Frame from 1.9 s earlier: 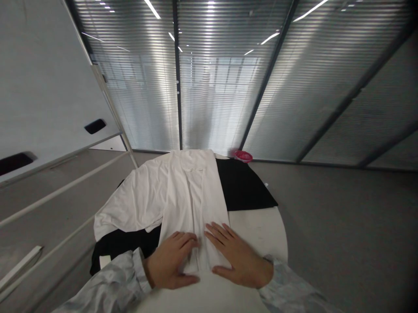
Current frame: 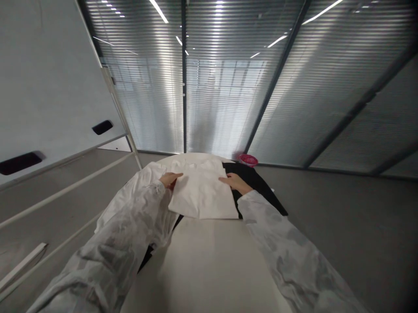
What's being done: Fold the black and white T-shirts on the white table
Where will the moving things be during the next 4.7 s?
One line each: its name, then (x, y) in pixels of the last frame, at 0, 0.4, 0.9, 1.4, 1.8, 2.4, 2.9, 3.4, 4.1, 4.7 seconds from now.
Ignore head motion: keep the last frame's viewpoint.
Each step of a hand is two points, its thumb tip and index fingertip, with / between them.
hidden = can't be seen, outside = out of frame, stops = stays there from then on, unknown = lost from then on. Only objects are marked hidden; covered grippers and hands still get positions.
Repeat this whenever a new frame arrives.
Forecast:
white T-shirt: (202, 190) (202, 182) (201, 180) (201, 180) (200, 178) (200, 178) (199, 185) (200, 196) stops
left hand: (186, 173)/(180, 176) (180, 165)/(178, 168) (181, 162)/(178, 162) (181, 160)/(180, 162) (181, 163)/(177, 153) (182, 182)/(174, 182) (173, 202)/(168, 204) (173, 215)/(168, 215) unknown
right hand: (218, 177)/(223, 176) (222, 162)/(220, 159) (218, 166)/(217, 165) (219, 168)/(218, 166) (217, 165)/(213, 159) (217, 180)/(219, 183) (228, 204)/(230, 196) (235, 217)/(234, 208) (228, 182)/(227, 181) (224, 182)/(232, 176)

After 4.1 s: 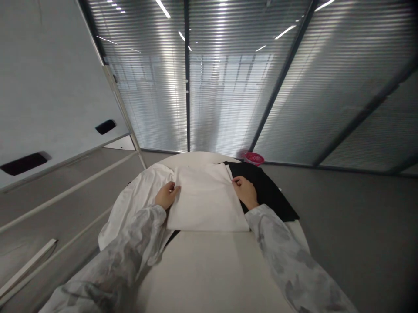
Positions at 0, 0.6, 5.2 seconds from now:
white T-shirt: (206, 198) (205, 197) (237, 181)
right hand: (234, 183)/(233, 182) (229, 182)/(237, 176) (262, 161)/(264, 155)

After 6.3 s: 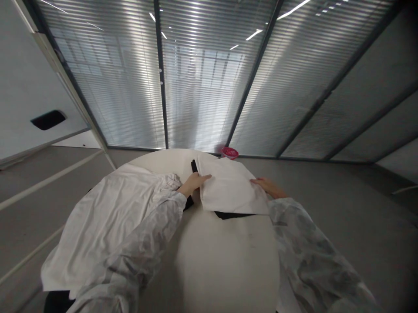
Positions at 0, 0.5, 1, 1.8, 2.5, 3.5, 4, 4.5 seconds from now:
white T-shirt: (232, 185) (236, 191) (236, 192) stops
white T-shirt: (108, 217) (108, 217) (108, 217) (108, 217) (108, 217) (129, 225) (148, 226) (153, 219)
black T-shirt with print: (59, 301) (59, 301) (59, 301) (59, 301) (59, 301) outside outside outside
left hand: (212, 178)/(206, 178) (216, 196)/(216, 193) (210, 202)/(206, 201) (227, 202)/(225, 186) (134, 257)/(139, 234) (178, 261)/(180, 241) (150, 182)/(148, 177) (152, 174)/(147, 172)

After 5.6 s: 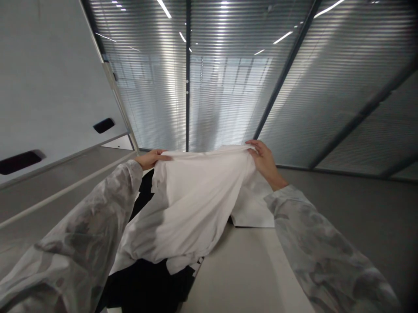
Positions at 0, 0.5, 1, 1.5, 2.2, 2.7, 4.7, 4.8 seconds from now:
white T-shirt: (189, 200) (190, 196) (187, 202) (190, 210) (203, 221) (201, 224) (201, 218) (201, 218)
left hand: (172, 160)/(172, 160) (168, 155)/(169, 148) (180, 217)/(180, 209) (171, 260)/(177, 240) (175, 272)/(173, 269) (168, 188)/(167, 187) (158, 165)/(152, 164) (157, 164)/(151, 164)
right hand: (248, 150)/(246, 144) (235, 147)/(236, 142) (211, 224)/(205, 210) (235, 212)/(227, 210) (251, 227)/(254, 220) (250, 193)/(249, 194) (246, 161)/(247, 161) (244, 167)/(246, 161)

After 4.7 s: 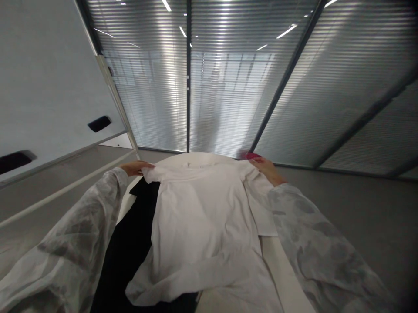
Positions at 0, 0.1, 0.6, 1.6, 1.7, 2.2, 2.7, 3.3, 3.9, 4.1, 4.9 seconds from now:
white T-shirt: (202, 224) (202, 224) (203, 228) (206, 232) (207, 232) (201, 232) (201, 223) (202, 221) (203, 224) (203, 224) (203, 228)
left hand: (156, 166)/(150, 166) (155, 165)/(149, 165) (168, 232)/(166, 225) (149, 285)/(142, 281) (150, 283)/(144, 278) (158, 173)/(153, 174) (179, 163)/(177, 163) (181, 158)/(180, 160) (193, 181)/(194, 170) (191, 180)/(190, 170) unknown
right hand: (250, 162)/(252, 162) (248, 168)/(250, 162) (249, 218)/(254, 219) unknown

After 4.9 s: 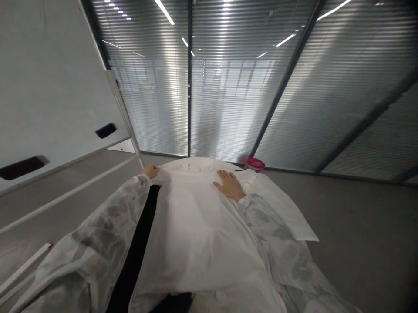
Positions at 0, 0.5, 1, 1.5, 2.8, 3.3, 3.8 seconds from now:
white T-shirt: (201, 230) (201, 233) (202, 235) (199, 237) (216, 248) (206, 242) (204, 231)
right hand: (216, 183)/(218, 172) (216, 183)/(218, 172) (205, 181)/(211, 182) (203, 171)/(202, 172) unknown

